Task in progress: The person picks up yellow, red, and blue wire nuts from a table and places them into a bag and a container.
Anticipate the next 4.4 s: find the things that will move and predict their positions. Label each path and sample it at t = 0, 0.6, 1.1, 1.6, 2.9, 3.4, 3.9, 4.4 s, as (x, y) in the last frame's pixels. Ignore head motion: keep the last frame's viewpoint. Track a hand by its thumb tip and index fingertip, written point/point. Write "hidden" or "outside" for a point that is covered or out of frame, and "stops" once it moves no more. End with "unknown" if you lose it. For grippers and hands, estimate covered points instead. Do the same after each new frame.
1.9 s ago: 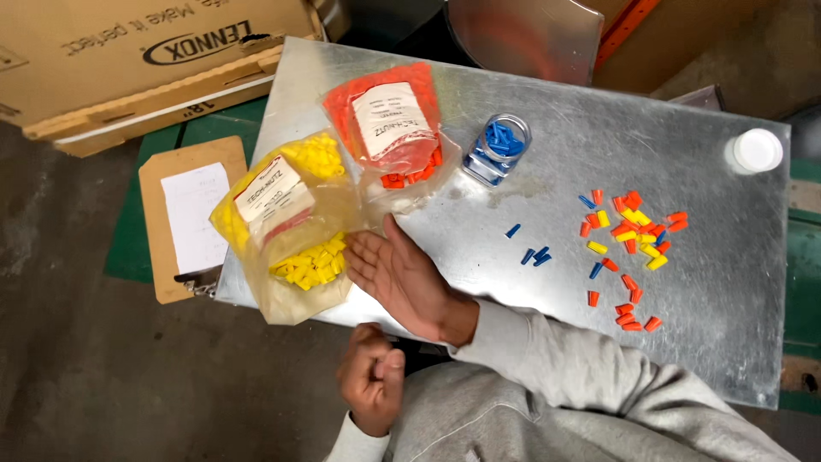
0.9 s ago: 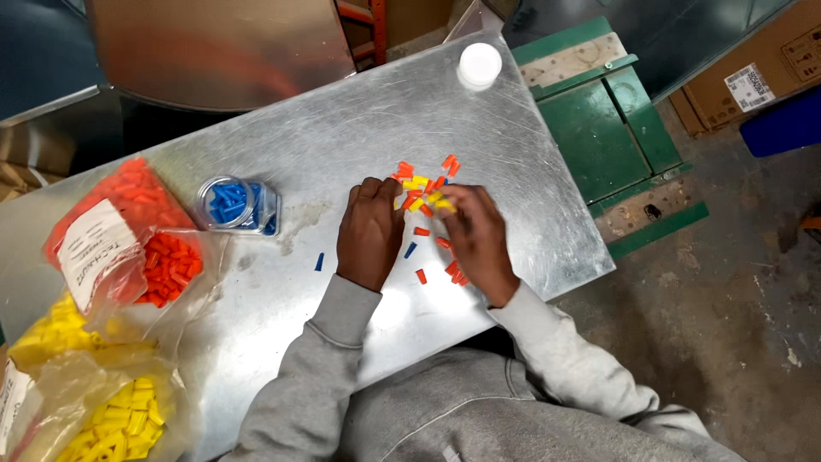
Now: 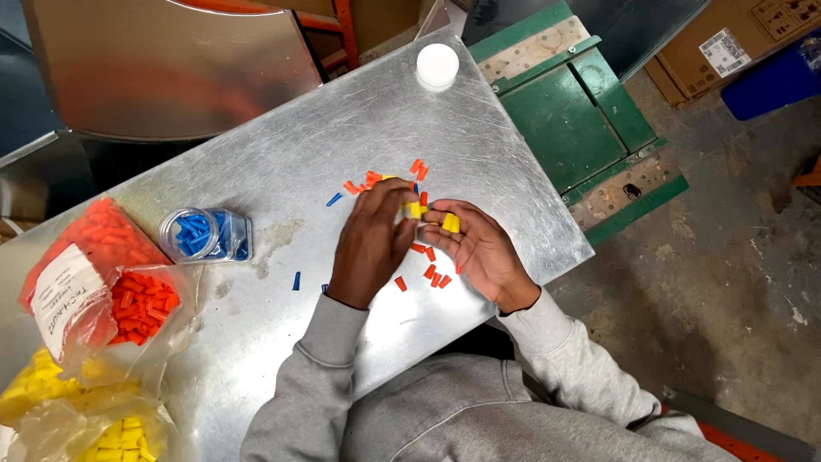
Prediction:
bunch of yellow wire nuts: (448, 222) (464, 232) (456, 231) (471, 235) (346, 285) (171, 456) hidden hidden
left hand: (413, 221)/(416, 200) (410, 212)/(415, 194) (444, 220)/(449, 197) (463, 213)/(466, 193) (262, 323)/(260, 301) outside (360, 393)/(365, 365) (408, 335)/(402, 305)
right hand: (456, 206)/(438, 200) (478, 213)/(457, 208) (479, 207)/(447, 203) (488, 213)/(459, 203) (340, 271)/(312, 271) (128, 438)/outside (252, 435)/(237, 419) (437, 326)/(452, 288)

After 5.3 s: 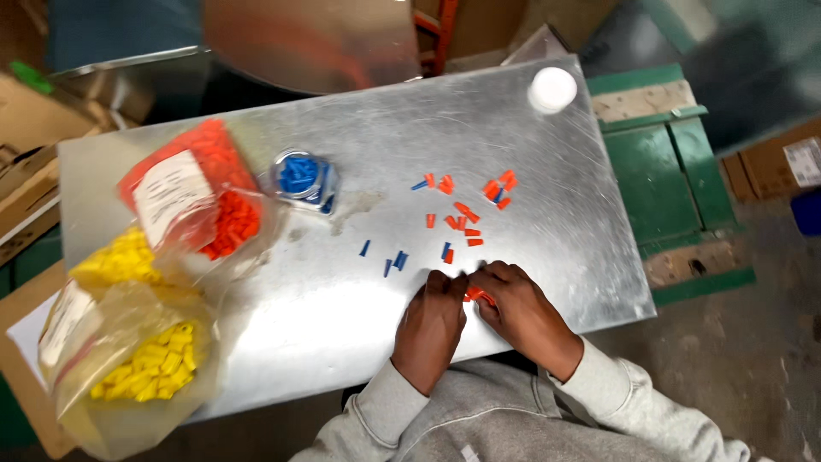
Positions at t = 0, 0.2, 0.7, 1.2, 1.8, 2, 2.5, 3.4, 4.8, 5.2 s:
bunch of red wire nuts: (480, 295) (467, 302) (443, 300) (455, 308) (430, 307) (375, 315) hidden hidden hidden hidden
red wire nut: (436, 310) (431, 317) (358, 293) (270, 263) (270, 263) (270, 263) (270, 263) (273, 270) hidden hidden
red wire nut: (447, 313) (437, 316) (427, 311) (427, 311) hidden hidden hidden hidden hidden hidden
left hand: (454, 299)/(464, 278) (432, 320)/(432, 312) (243, 223)/(219, 217) (420, 327)/(419, 322) (286, 320)/(283, 319) (291, 316)/(290, 318) (284, 322)/(286, 321) (286, 319)/(280, 306) (371, 250)/(370, 230) (459, 227)/(468, 211)
right hand: (481, 301)/(468, 288) (471, 305)/(458, 298) (444, 305)/(438, 301) (462, 316)/(443, 304) (425, 317)/(416, 309) (374, 329)/(371, 311) (246, 223)/(244, 195) (284, 270)/(265, 264) (451, 247)/(446, 229) (475, 244)/(467, 224)

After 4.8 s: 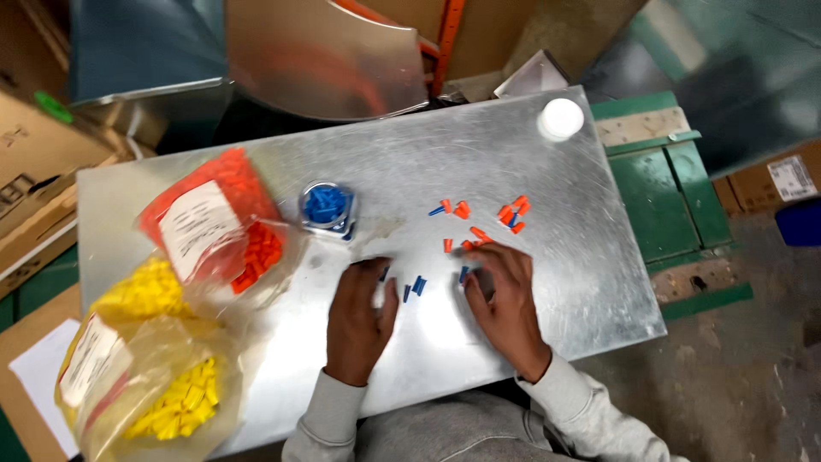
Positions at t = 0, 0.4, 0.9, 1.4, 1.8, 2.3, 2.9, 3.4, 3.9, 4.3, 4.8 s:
few red wire nuts: (467, 245) (477, 243) (438, 276) (390, 316) hidden hidden hidden hidden hidden hidden hidden
few red wire nuts: hidden hidden (490, 259) (495, 269) (464, 284) (330, 317) hidden hidden hidden hidden hidden
pair of red wire nuts: (481, 235) (481, 235) (481, 235) (481, 235) (481, 235) (481, 235) (481, 235) (481, 235) (481, 235) (486, 234) (457, 251)
few red wire nuts: hidden hidden hidden (467, 279) (467, 279) (467, 279) (467, 279) (470, 286) (495, 266) (516, 251) (496, 251)
left hand: (391, 279)/(389, 259) (471, 253)/(479, 236) (459, 253)/(467, 242) (394, 322)/(394, 314) (262, 263)/(252, 286) (315, 358)/(309, 331) (349, 350)/(350, 327) (429, 325)/(431, 308) (474, 256)/(482, 242) (474, 243)/(483, 225) (456, 256)/(464, 247)
right hand: (468, 275)/(463, 257) (489, 270)/(481, 250) (494, 266)/(484, 254) (498, 276)/(486, 269) (476, 276)/(470, 272) (327, 328)/(331, 310) (396, 301)/(388, 292) (465, 297)/(468, 283) (480, 291)/(476, 290) (515, 255)/(510, 244) (500, 252)/(492, 247)

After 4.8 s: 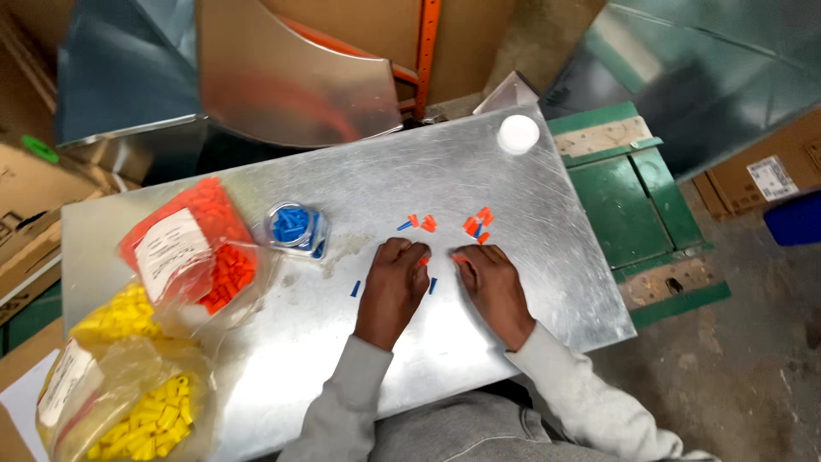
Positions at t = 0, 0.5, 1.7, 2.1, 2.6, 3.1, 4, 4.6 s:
few red wire nuts: (458, 259) (378, 350) hidden hidden hidden hidden hidden hidden
pair of red wire nuts: (428, 223) (428, 223) (428, 223) (428, 223) (395, 259) (354, 302) hidden hidden
small bunch of red wire nuts: (484, 216) (484, 216) (484, 216) (484, 216) (488, 234) (496, 269) (271, 307) hidden
left hand: (420, 267)/(427, 257) (242, 304)/(238, 286) (306, 361)/(312, 345) (404, 269)/(409, 249) (426, 233)/(434, 223) (357, 311)/(362, 292) (269, 363)/(270, 350) (295, 355)/(298, 344)
right hand: (461, 260)/(453, 256) (375, 356)/(370, 354) (333, 297)/(321, 292) (481, 251)/(477, 212) (487, 241)/(486, 232) (493, 280)/(487, 265) (264, 321)/(265, 306) (353, 283)/(344, 276)

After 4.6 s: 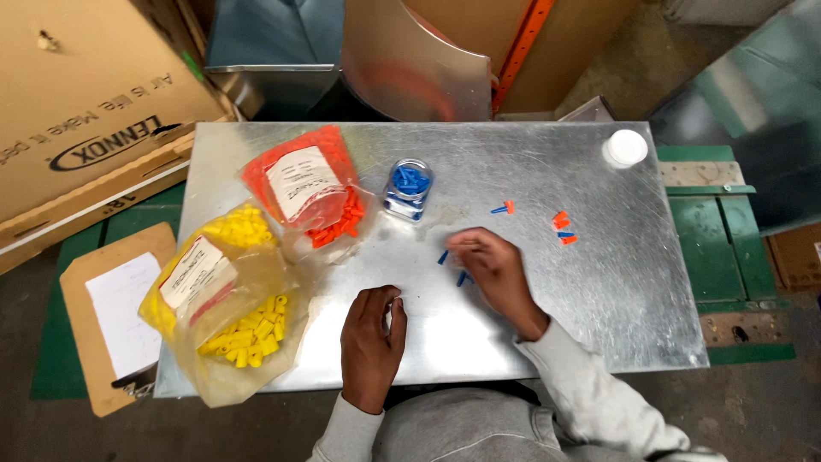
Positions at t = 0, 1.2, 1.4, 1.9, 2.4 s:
red wire nut: (570, 240) (414, 258) (369, 232) (361, 247) hidden
left hand: (396, 303)/(399, 294) (370, 280)/(345, 250) (352, 265)/(327, 242) (369, 280)/(345, 270) (353, 276)/(323, 253)
right hand: (458, 251)/(450, 242) (411, 268)/(411, 248) (366, 240)/(364, 222) (373, 256)/(379, 240) (374, 281)/(352, 272)

